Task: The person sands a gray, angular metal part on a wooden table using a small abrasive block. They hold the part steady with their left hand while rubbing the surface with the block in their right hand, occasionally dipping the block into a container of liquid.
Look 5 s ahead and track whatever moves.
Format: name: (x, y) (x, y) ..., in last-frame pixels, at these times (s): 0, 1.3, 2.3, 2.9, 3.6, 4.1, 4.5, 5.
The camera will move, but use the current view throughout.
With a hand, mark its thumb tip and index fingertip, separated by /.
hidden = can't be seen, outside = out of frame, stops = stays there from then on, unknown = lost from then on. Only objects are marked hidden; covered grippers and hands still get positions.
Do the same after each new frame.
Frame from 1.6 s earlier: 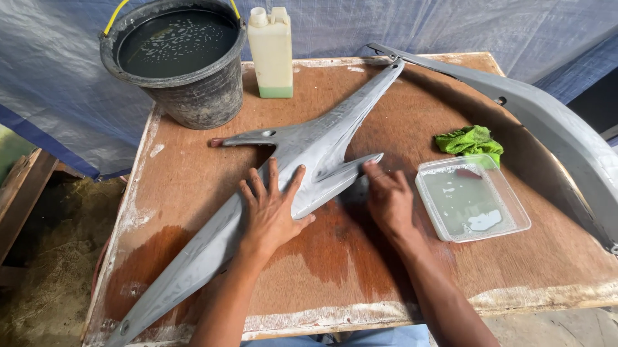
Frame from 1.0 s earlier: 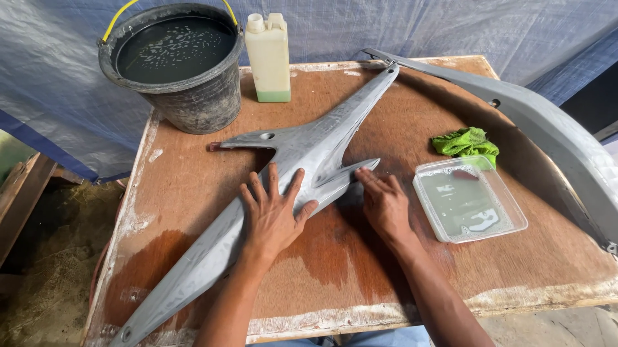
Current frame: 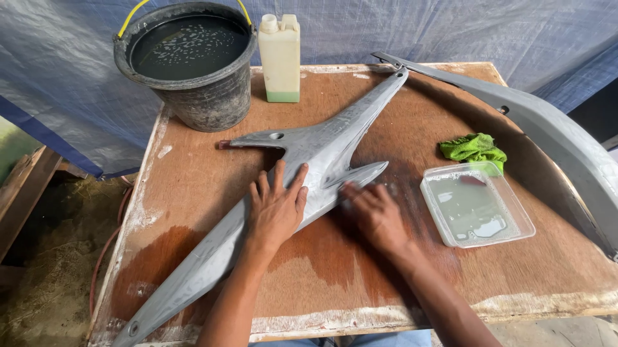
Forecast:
small abrasive sanding block: (348, 189) (339, 192) (332, 198) (360, 181) (331, 200) stops
left hand: (303, 189)/(304, 169) (300, 191)/(299, 170) (306, 198)/(300, 172) (321, 236)/(301, 173) (315, 241)/(301, 174) (321, 237)/(301, 174) (323, 233)/(301, 173) (316, 227)/(301, 173)
right hand: (344, 203)/(337, 192) (342, 206)/(332, 195) (338, 211)/(323, 200) (358, 199)/(352, 183) (339, 216)/(325, 204) (337, 219)/(319, 207) (344, 217)/(327, 203) (340, 218)/(324, 204)

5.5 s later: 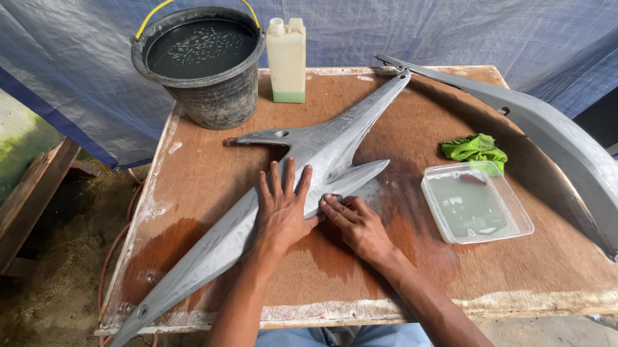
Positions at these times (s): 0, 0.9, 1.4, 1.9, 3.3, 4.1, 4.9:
small abrasive sanding block: (328, 200) (328, 199) (331, 198) hidden (330, 190) (362, 174) (335, 190)
right hand: (338, 217)/(319, 203) (339, 216)/(324, 201) (340, 213)/(324, 200) (422, 179)/(408, 166) (338, 203)/(324, 192) (374, 184)/(357, 173) (338, 201)/(327, 195)

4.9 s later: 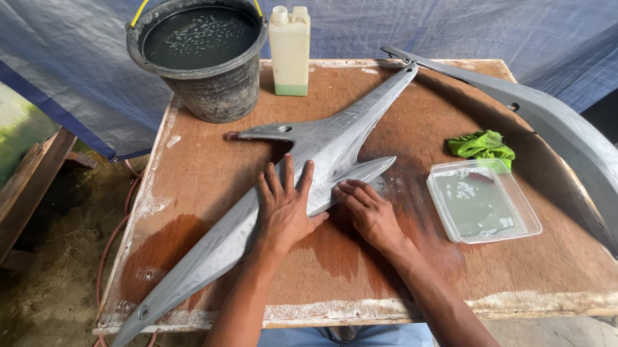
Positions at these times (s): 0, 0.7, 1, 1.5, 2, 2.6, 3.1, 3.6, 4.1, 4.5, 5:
small abrasive sanding block: (342, 188) (373, 174) (348, 188) (343, 190) (344, 188) (355, 184) (358, 184) (350, 183) (345, 184) (368, 172) (369, 172)
right hand: (344, 199)/(333, 193) (379, 180)/(366, 177) (350, 198)/(340, 193) (342, 202)/(331, 198) (343, 199)/(334, 194) (360, 197)/(349, 187) (365, 196)/(350, 186) (354, 195)/(339, 181) (353, 198)/(334, 184) (379, 184)/(362, 172) (377, 184)/(363, 171)

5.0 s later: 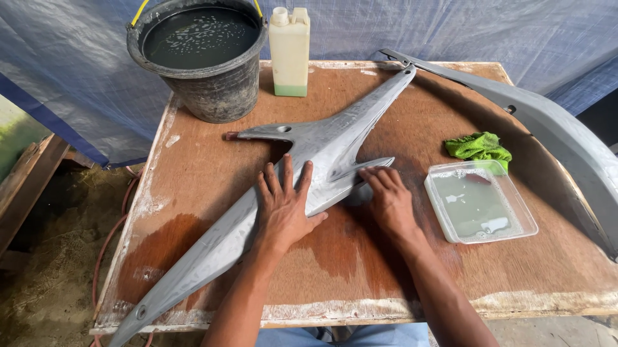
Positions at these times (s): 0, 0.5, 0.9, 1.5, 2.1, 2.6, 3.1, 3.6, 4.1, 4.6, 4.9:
small abrasive sanding block: (367, 173) (365, 175) (352, 181) (362, 176) (332, 196) (331, 199) (337, 194) (333, 196) (332, 198) (336, 190) (362, 174)
right hand: (374, 184)/(360, 171) (372, 192)/(359, 174) (360, 193)/(345, 181) (370, 189)/(354, 177) (340, 206)/(324, 199) (338, 209)/(324, 205) (345, 203)/(330, 198) (339, 207)/(323, 202) (339, 208)/(325, 201) (343, 200)/(328, 191) (371, 185)/(356, 174)

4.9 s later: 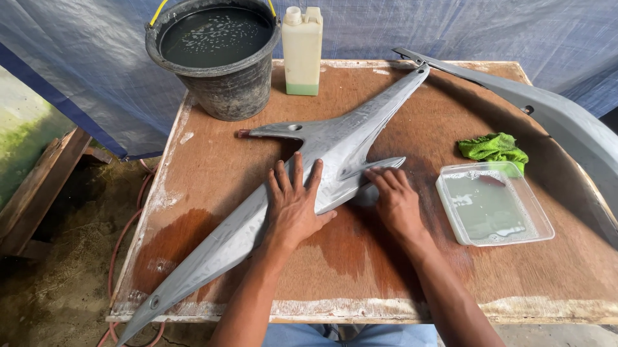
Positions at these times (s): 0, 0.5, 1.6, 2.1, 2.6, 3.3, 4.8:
small abrasive sanding block: (373, 173) (374, 175) (338, 194) (348, 190) (363, 180) (359, 182) (378, 171)
right hand: (382, 185)/(366, 174) (386, 187)/(368, 174) (345, 203)/(332, 196) (355, 199)/(342, 192) (376, 191)/(356, 179) (370, 193)/(351, 182) (388, 185)/(371, 171)

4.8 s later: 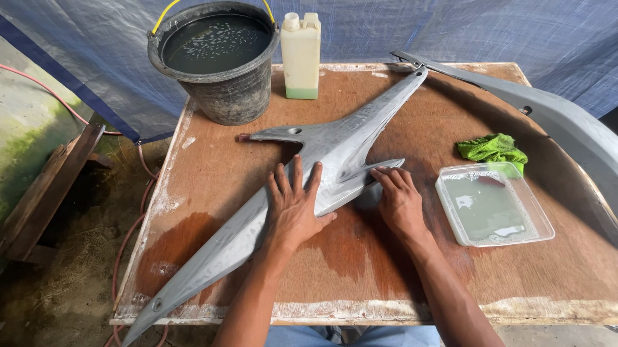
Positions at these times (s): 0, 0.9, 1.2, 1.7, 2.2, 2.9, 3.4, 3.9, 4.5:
small abrasive sanding block: (378, 173) (348, 189) (380, 172) (374, 175) (365, 179) (374, 175) (379, 173) (378, 174) (365, 180)
right hand: (388, 186)/(371, 172) (357, 198)/(342, 191) (390, 184)/(374, 171) (378, 188)/(368, 174) (371, 189)/(358, 178) (380, 186)/(366, 172) (388, 185)/(373, 172) (388, 186)/(373, 172) (373, 189)/(358, 179)

